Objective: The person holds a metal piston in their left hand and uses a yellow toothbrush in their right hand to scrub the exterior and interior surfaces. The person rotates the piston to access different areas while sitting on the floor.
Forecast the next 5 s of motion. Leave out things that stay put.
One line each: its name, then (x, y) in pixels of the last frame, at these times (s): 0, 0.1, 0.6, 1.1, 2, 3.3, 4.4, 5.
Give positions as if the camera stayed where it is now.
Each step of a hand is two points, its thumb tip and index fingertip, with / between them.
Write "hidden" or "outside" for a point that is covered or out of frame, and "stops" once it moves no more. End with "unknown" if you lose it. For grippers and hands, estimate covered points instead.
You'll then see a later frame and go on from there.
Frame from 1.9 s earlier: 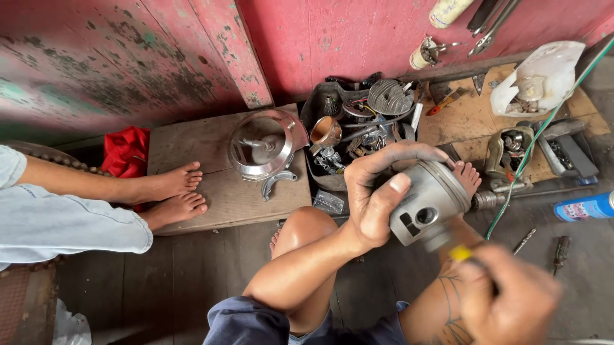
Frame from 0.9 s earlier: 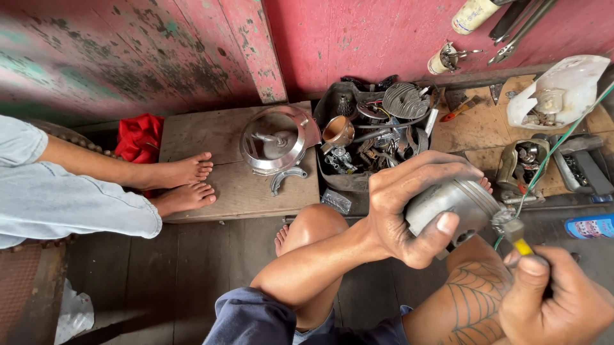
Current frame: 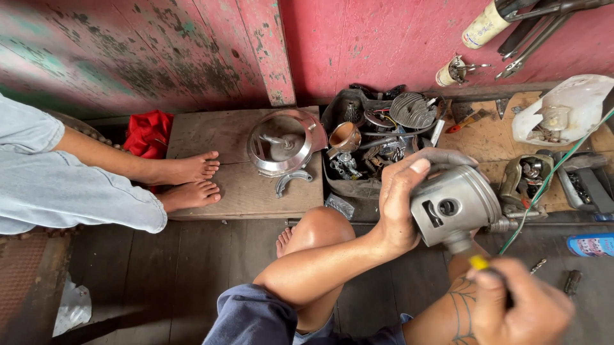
silver metal piston: (455, 204) (456, 205) (457, 206) (454, 204) (446, 213) (486, 219) (440, 168) (444, 166)
yellow-handled brush: (479, 264) (504, 256) (496, 257) (467, 265) (496, 270) (468, 271) (493, 258) (469, 240)
left hand: (423, 165)/(467, 165) (426, 164)/(469, 167) (429, 164)/(469, 168) (422, 162)/(469, 167) (413, 202)/(458, 174) (490, 214)/(503, 168) (424, 139)/(459, 151) (431, 147)/(444, 145)
right hand: (485, 271)/(474, 269) (509, 266)/(498, 260) (498, 265)/(486, 265) (474, 274)/(470, 269) (505, 279)/(494, 273) (538, 223)/(482, 224) (501, 281)/(520, 261) (469, 256)/(474, 224)

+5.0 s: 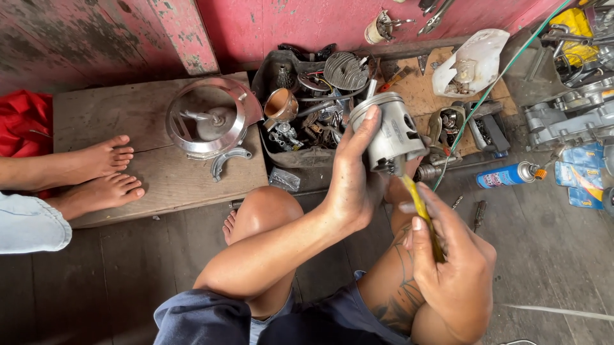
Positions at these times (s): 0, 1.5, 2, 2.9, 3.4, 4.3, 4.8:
yellow-handled brush: (419, 204) (418, 207) (409, 204) (415, 210) (429, 210) (435, 211) (405, 198)
left hand: (377, 112)/(387, 108) (383, 120)/(376, 97) (389, 124)/(376, 97) (389, 119)/(387, 103) (381, 116)/(381, 95) (392, 107)/(390, 112) (408, 120)/(413, 109)
right hand: (420, 220)/(423, 188) (427, 224)/(424, 194) (416, 225)/(414, 193) (418, 231)/(417, 198) (431, 226)/(430, 194) (441, 229)/(440, 200) (421, 229)/(411, 202)

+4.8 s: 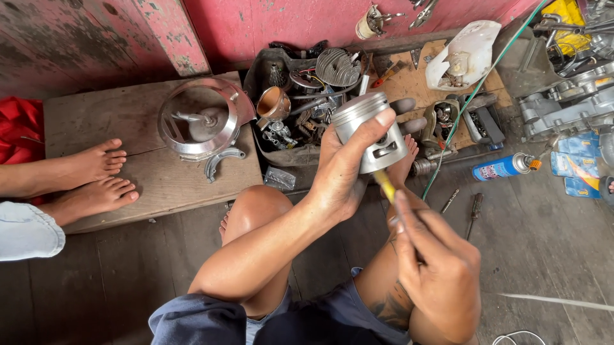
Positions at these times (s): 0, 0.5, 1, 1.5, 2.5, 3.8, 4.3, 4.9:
silver metal piston: (370, 132) (375, 135) (377, 134) (377, 132) (381, 146) (402, 167) (368, 137) (316, 136)
yellow-handled brush: (391, 194) (399, 207) (417, 199) (396, 196) (396, 207) (413, 207) (382, 167) (361, 182)
left hand: (389, 115)/(395, 104) (392, 118)/(402, 97) (395, 116)/(410, 105) (395, 120)/(404, 99) (380, 111)/(410, 120) (414, 140)/(420, 146) (345, 101)/(405, 120) (278, 101)/(338, 106)
right hand: (408, 224)/(397, 197) (409, 231)/(401, 205) (427, 214)/(419, 188) (410, 225)/(404, 193) (411, 236)/(403, 204) (426, 238)/(416, 202) (412, 206)/(401, 160) (386, 210)/(392, 195)

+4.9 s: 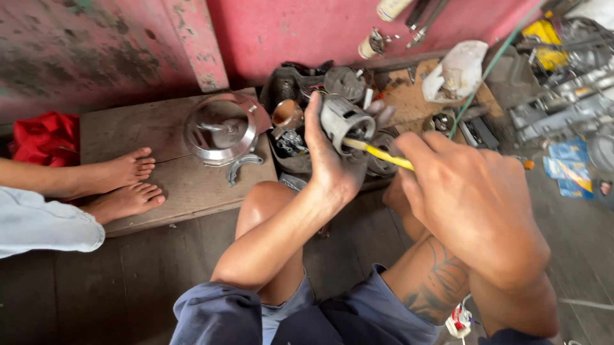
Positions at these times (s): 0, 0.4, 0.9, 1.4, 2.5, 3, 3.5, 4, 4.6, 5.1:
silver metal piston: (345, 124) (355, 133) (341, 136) (338, 134) (362, 151) (360, 144) (366, 130) (373, 128) (351, 127) (339, 118)
yellow-handled brush: (386, 156) (415, 179) (389, 207) (393, 198) (404, 223) (413, 216) (412, 191) (426, 176) (446, 204) (407, 198)
left hand: (316, 96)/(363, 98) (324, 103)/(365, 113) (308, 103)/(354, 122) (307, 103)/(353, 118) (326, 120)/(367, 139) (324, 113)/(358, 131) (337, 100)/(371, 119) (350, 97)/(381, 119) (321, 96)/(357, 114) (308, 90)/(354, 113)
right hand: (407, 178)/(412, 164) (431, 200)/(411, 175) (414, 243)/(419, 234) (418, 256)/(431, 225) (408, 235)/(406, 231) (433, 243)/(419, 229) (413, 207)/(418, 200) (424, 183)/(430, 181) (438, 237)/(487, 230) (421, 239)/(423, 223)

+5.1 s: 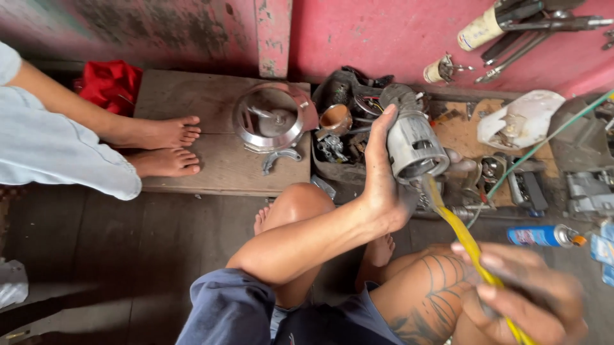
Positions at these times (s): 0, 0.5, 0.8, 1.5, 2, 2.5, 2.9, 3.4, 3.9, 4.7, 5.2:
silver metal piston: (416, 147) (418, 160) (423, 165) (423, 171) (428, 174) (430, 174) (430, 176) (429, 174) (429, 172) (435, 176) (440, 181)
yellow-handled brush: (473, 252) (448, 233) (449, 252) (444, 245) (454, 242) (459, 249) (456, 248) (457, 245) (462, 247) (457, 253) (457, 250)
left hand: (392, 109)/(436, 146) (396, 121)/(439, 159) (400, 126)/(438, 156) (401, 130)/(441, 170) (408, 132)/(448, 175) (410, 134)/(453, 176) (410, 133)/(456, 178) (408, 133)/(453, 180) (411, 131)/(453, 166) (422, 135)/(456, 170) (427, 139)/(457, 182)
right hand: (478, 301)/(487, 285) (432, 242)/(435, 233) (436, 267)/(442, 246) (430, 258)/(428, 234) (436, 251)/(442, 232) (457, 261)/(446, 238) (446, 254)/(440, 235) (454, 254)/(444, 234) (460, 269)/(452, 239) (455, 301)/(447, 263) (473, 277)/(446, 248)

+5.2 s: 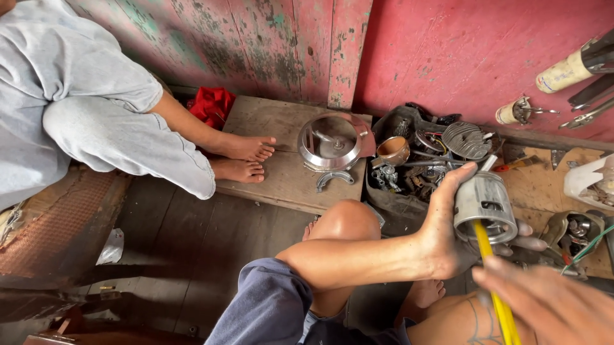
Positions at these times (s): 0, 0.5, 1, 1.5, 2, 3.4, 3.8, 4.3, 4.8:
silver metal piston: (484, 207) (472, 196) (479, 204) (486, 207) (478, 198) (481, 195) (473, 189) (476, 187) (483, 199)
yellow-handled brush: (493, 275) (489, 265) (504, 295) (508, 302) (521, 312) (522, 312) (518, 290) (537, 307) (511, 277)
left hand: (473, 165)/(502, 209) (454, 155)/(497, 199) (466, 163)/(504, 201) (473, 166)/(510, 212) (463, 157)/(499, 188) (462, 153)/(504, 191) (458, 146)/(493, 178) (461, 146)/(501, 176) (470, 157)/(502, 187)
right hand: (511, 307)/(480, 271) (497, 281)/(476, 251) (491, 308)/(489, 287) (497, 327)/(491, 307) (511, 312)/(518, 303) (502, 314)/(523, 302) (521, 310)/(525, 286) (533, 308)/(534, 300) (505, 285)/(495, 264)

